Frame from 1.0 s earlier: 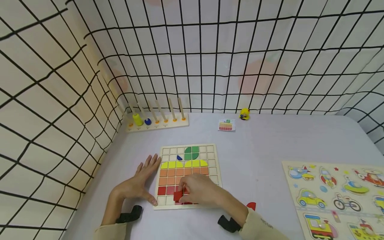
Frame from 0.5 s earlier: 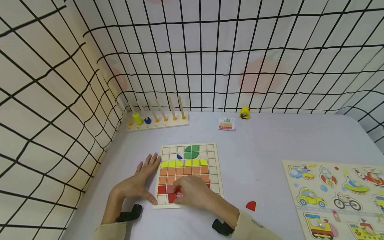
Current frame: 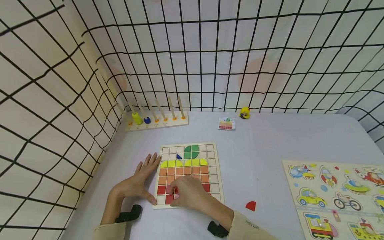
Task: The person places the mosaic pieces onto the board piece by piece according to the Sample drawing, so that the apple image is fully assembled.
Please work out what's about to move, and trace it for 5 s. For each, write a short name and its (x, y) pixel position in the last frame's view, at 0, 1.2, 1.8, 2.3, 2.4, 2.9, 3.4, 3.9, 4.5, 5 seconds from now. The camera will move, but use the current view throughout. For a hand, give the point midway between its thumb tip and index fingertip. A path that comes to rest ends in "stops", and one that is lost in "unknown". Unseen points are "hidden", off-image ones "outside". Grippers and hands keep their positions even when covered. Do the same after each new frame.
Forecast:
red quarter-circle mosaic tile: (251, 206) (250, 206) (248, 194) (241, 188) (241, 188) (238, 186) (176, 190) (161, 197) stops
right hand: (173, 200) (252, 203) (253, 195) (243, 190) (243, 190) (241, 189) (177, 200) (167, 199) (164, 201) (168, 195)

